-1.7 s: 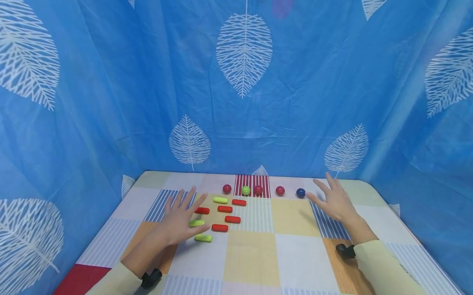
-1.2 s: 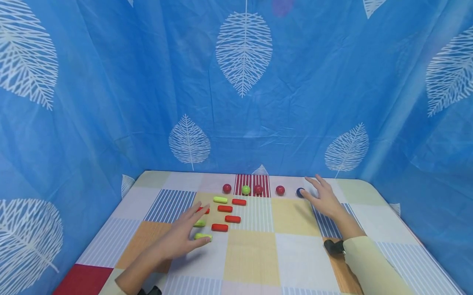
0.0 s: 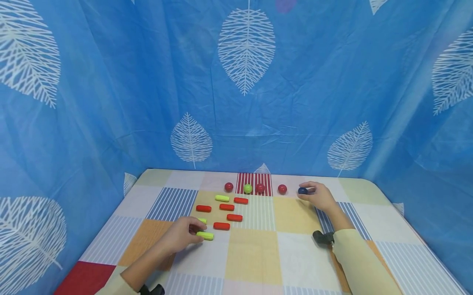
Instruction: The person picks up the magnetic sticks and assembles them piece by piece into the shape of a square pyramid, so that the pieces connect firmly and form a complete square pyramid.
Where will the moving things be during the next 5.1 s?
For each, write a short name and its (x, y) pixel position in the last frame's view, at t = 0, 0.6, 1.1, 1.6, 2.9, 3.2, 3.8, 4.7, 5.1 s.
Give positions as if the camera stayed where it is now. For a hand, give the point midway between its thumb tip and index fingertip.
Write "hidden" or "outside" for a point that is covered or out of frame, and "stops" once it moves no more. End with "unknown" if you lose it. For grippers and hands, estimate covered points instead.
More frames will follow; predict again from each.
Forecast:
yellow-green magnetic stick: (205, 235) (206, 236) (208, 236) (228, 230) (264, 234) (267, 235) (270, 237) (280, 233) (280, 233)
blue magnetic ball: (303, 191) (303, 192) (303, 194) (299, 201) (284, 234) (283, 236) (282, 237) (295, 234) (295, 234)
left hand: (206, 236) (207, 238) (210, 239) (231, 234) (266, 237) (269, 239) (271, 237) (284, 192) (285, 188)
right hand: (301, 191) (303, 192) (303, 194) (299, 203) (285, 235) (284, 239) (284, 240) (295, 236) (296, 236)

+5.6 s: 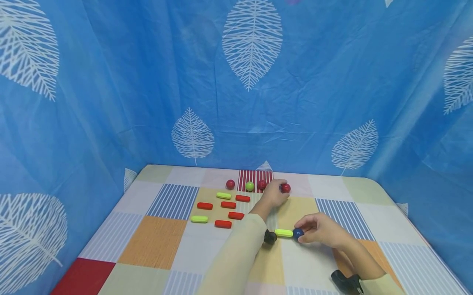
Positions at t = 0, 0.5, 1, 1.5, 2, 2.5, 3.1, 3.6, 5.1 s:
yellow-green magnetic stick: (284, 233) (284, 233) (284, 233) (284, 233) (282, 235) (276, 237) (270, 238) (269, 237) (275, 240)
blue magnetic ball: (298, 234) (299, 233) (298, 233) (299, 234) (297, 236) (290, 238) (284, 240) (283, 238) (288, 252)
red magnetic ball: (285, 188) (288, 193) (285, 194) (274, 203) (259, 221) (251, 238) (254, 236) (254, 236) (264, 230)
left hand: (290, 189) (292, 194) (291, 196) (281, 203) (264, 222) (258, 239) (260, 239) (254, 237) (207, 223)
right hand: (299, 236) (299, 236) (299, 236) (299, 237) (297, 238) (291, 240) (285, 241) (282, 238) (272, 239)

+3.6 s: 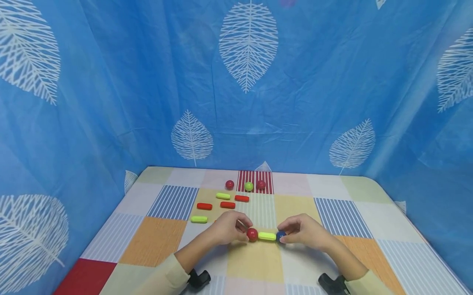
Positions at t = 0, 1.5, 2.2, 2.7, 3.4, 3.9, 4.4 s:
yellow-green magnetic stick: (268, 236) (273, 239) (279, 235) stops
blue magnetic ball: (282, 237) (286, 250) (282, 250) stops
red magnetic ball: (252, 234) (262, 228) (274, 221) (277, 221) stops
yellow-green magnetic stick: (199, 219) (203, 219) (235, 219) (248, 221) (264, 221) (266, 220) (268, 221)
left hand: (253, 236) (207, 222) (240, 224) (253, 225) (267, 224) (269, 222) (270, 207)
right hand: (280, 237) (270, 238) (276, 236) (278, 236) stops

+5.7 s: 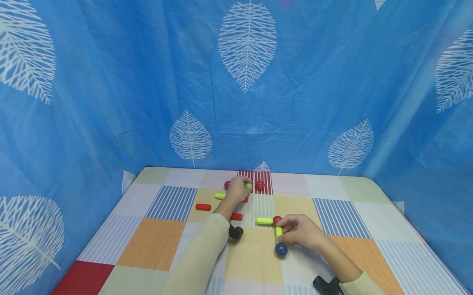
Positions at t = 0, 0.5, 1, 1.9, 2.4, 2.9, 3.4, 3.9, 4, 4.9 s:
yellow-green magnetic stick: (279, 234) (281, 234) (284, 234) (283, 234) (284, 235) (279, 244) (271, 250) (268, 252) stops
blue magnetic ball: (281, 249) (283, 250) (285, 251) (285, 251) (285, 251) (271, 256) (256, 251) (252, 251) stops
red magnetic ball: (277, 221) (279, 221) (282, 222) (283, 221) (283, 221) (286, 232) (287, 248) (283, 254) stops
yellow-green magnetic stick: (265, 221) (265, 221) (265, 221) (265, 221) (270, 222) (274, 226) (280, 234) (280, 238) stops
green magnetic ball: (248, 187) (252, 192) (257, 210) (256, 219) (256, 220) (261, 217) (276, 221) (278, 225) stops
left hand: (253, 186) (258, 192) (262, 210) (261, 220) (259, 224) (269, 251) (262, 257) (258, 255) (258, 256) (240, 230)
right hand: (279, 235) (281, 236) (284, 237) (284, 237) (283, 222) (285, 235) (287, 252) (284, 257) (284, 257) (284, 234)

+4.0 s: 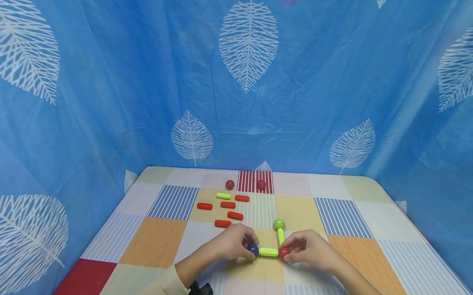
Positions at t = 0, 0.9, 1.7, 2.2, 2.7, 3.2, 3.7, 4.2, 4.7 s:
red magnetic stick: (222, 224) hidden (224, 224) (225, 223) (239, 221) (256, 222) (264, 223) stops
left hand: (259, 255) (241, 229) (228, 227) (229, 228) (242, 225) (259, 225) (267, 226) (269, 227) (270, 205)
right hand: (285, 256) (285, 234) (280, 225) stops

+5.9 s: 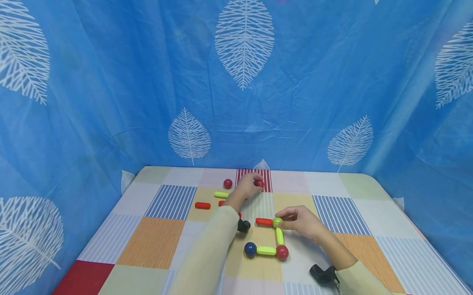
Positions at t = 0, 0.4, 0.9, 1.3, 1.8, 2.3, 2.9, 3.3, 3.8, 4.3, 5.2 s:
red magnetic ball: (259, 184) (258, 184) (262, 186) (263, 193) (258, 206) (253, 218) stops
left hand: (264, 184) (263, 185) (267, 187) (269, 194) (263, 208) (258, 221) (254, 223) (254, 222) (242, 210) (239, 213) (241, 217)

